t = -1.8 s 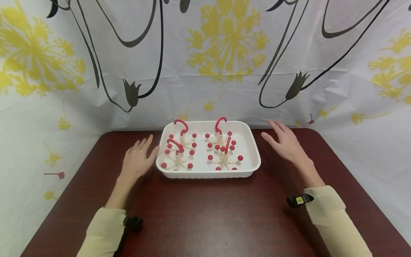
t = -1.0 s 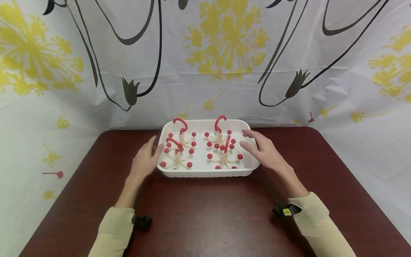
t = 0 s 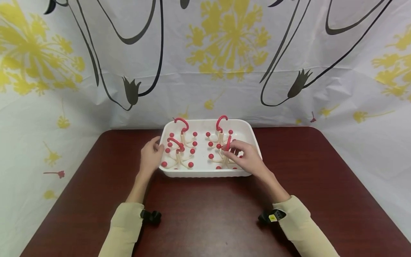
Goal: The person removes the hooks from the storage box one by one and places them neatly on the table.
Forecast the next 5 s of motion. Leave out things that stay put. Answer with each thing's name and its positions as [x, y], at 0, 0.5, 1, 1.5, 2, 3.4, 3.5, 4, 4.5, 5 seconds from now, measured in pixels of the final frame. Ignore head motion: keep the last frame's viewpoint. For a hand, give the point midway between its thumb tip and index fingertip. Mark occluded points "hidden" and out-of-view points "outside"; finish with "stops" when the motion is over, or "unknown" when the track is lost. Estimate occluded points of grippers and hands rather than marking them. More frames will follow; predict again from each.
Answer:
red and beige multi-prong hook: [226, 155] [227, 153] [232, 144] [242, 136] [255, 130] [273, 130] [271, 131] [265, 131] stops
right hand: [228, 153] [228, 149] [237, 139] [247, 130] [262, 123] [281, 121] [280, 121] [273, 122] [273, 119] [276, 118]

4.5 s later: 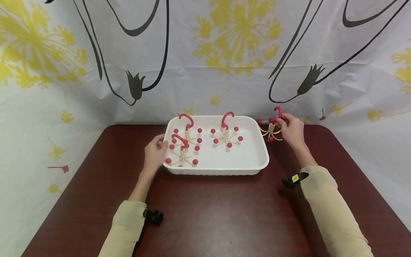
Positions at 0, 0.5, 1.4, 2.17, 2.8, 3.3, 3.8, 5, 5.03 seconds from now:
right hand: [281, 117] [284, 116] [277, 110] [251, 115] [233, 121] [226, 126] [225, 127] [228, 125] [228, 125]

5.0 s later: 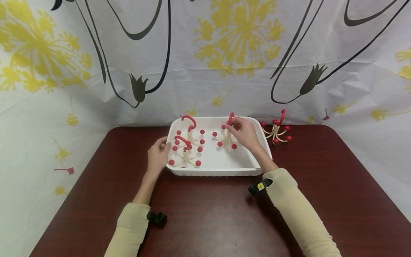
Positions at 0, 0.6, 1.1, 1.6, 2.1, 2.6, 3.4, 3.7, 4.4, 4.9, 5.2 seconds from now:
red and beige multi-prong hook: [229, 133] [232, 124] [238, 121] [253, 114] [271, 111] [288, 108] [313, 110] [316, 114] [314, 125] [312, 130] [311, 129]
right hand: [231, 126] [238, 116] [248, 107] [266, 99] [286, 98] [307, 95] [334, 93] [336, 99] [329, 113] [327, 120] [328, 121]

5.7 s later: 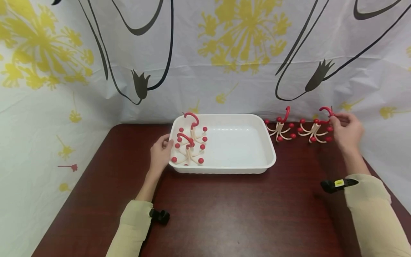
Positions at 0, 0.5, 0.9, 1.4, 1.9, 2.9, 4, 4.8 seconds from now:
right hand: [337, 116] [339, 108] [328, 102] [308, 98] [282, 103] [236, 116] [199, 135] [191, 144]

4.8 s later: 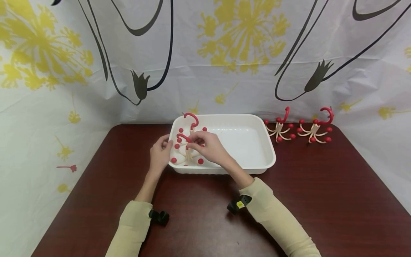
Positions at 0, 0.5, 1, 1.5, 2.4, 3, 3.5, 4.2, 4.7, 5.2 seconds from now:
red and beige multi-prong hook: [188, 151] [188, 148] [190, 145] [194, 140] [226, 127] [253, 125] [268, 125] [286, 130] [303, 137] [315, 143]
right hand: [191, 144] [192, 141] [196, 136] [203, 129] [234, 118] [263, 115] [283, 115] [306, 120] [325, 127] [337, 132]

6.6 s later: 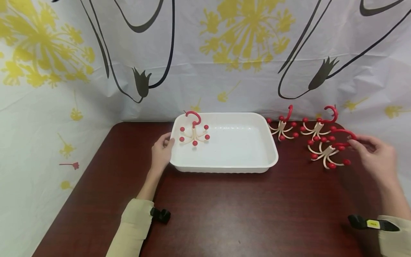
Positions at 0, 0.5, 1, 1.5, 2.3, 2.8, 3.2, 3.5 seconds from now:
right hand: [355, 140] [358, 136] [351, 129] [321, 127] [284, 122] [269, 121] [252, 121] [240, 123]

